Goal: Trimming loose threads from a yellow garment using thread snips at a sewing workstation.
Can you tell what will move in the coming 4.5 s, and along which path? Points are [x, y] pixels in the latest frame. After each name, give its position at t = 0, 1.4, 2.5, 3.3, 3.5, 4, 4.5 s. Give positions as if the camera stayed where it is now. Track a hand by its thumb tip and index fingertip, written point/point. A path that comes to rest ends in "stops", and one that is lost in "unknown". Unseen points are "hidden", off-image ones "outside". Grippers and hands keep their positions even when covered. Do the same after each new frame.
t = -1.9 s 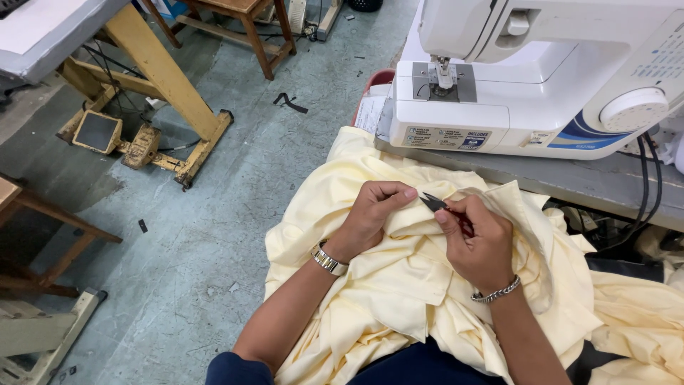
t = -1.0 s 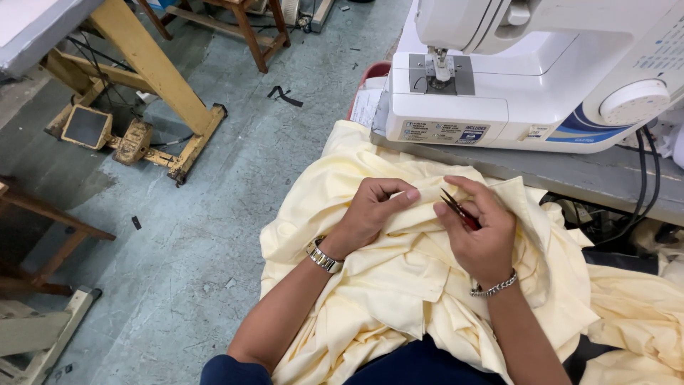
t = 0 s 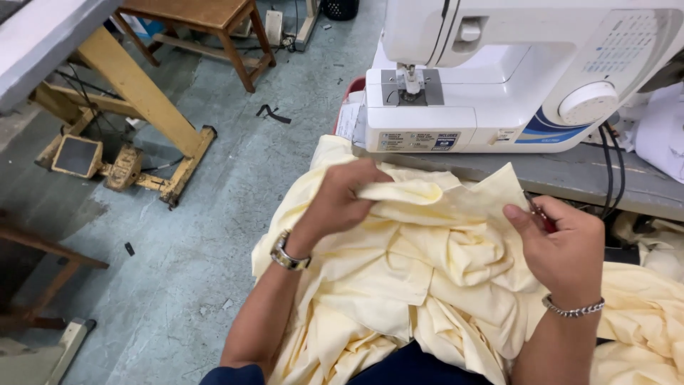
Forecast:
dark thread snips: [540, 215] [466, 199] [456, 199] [454, 200] [453, 203] [461, 202] [458, 198]
left hand: [379, 190]/[392, 184] [432, 172]/[431, 173] [446, 178]/[452, 173] [450, 180]/[462, 175] [446, 185]/[460, 178] [454, 178]/[457, 177] [456, 180]/[450, 186]
right hand: [509, 208]/[536, 232] [487, 192]/[446, 194] [467, 197]/[435, 184] [464, 199]/[436, 192] [461, 201]/[437, 200] [474, 196]/[445, 199] [466, 198]/[448, 208]

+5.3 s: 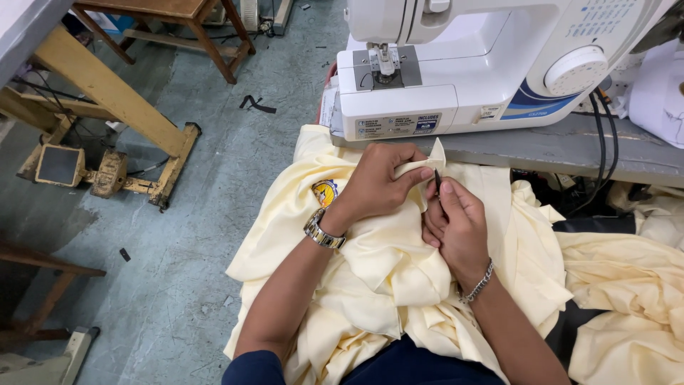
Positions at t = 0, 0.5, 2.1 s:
left hand: [433, 168]/[430, 172] [428, 167]/[424, 170] [441, 161]/[446, 154]
right hand: [449, 182]/[427, 196] [447, 182]/[422, 190] [469, 177]/[451, 175]

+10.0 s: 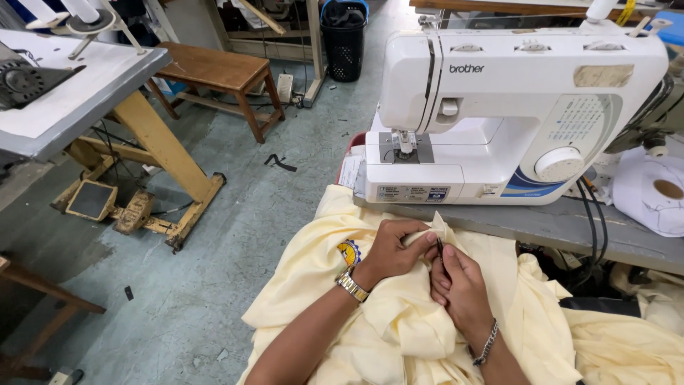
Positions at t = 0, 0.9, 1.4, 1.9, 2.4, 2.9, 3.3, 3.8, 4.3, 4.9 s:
left hand: [436, 233]/[432, 247] [434, 234]/[434, 233] stops

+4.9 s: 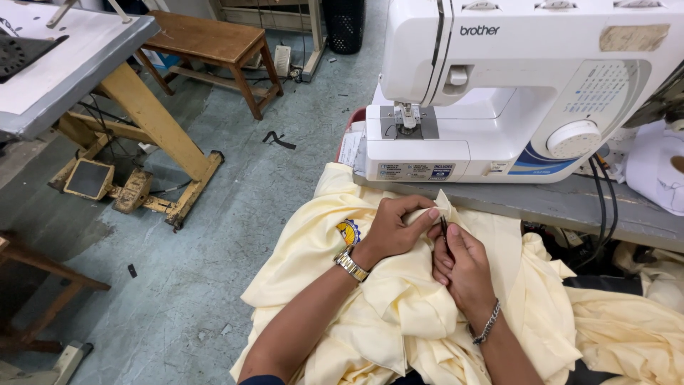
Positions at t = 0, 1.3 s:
left hand: [436, 211]/[439, 213] [437, 204]/[437, 229]
right hand: [453, 225]/[430, 234] [453, 227]/[435, 249]

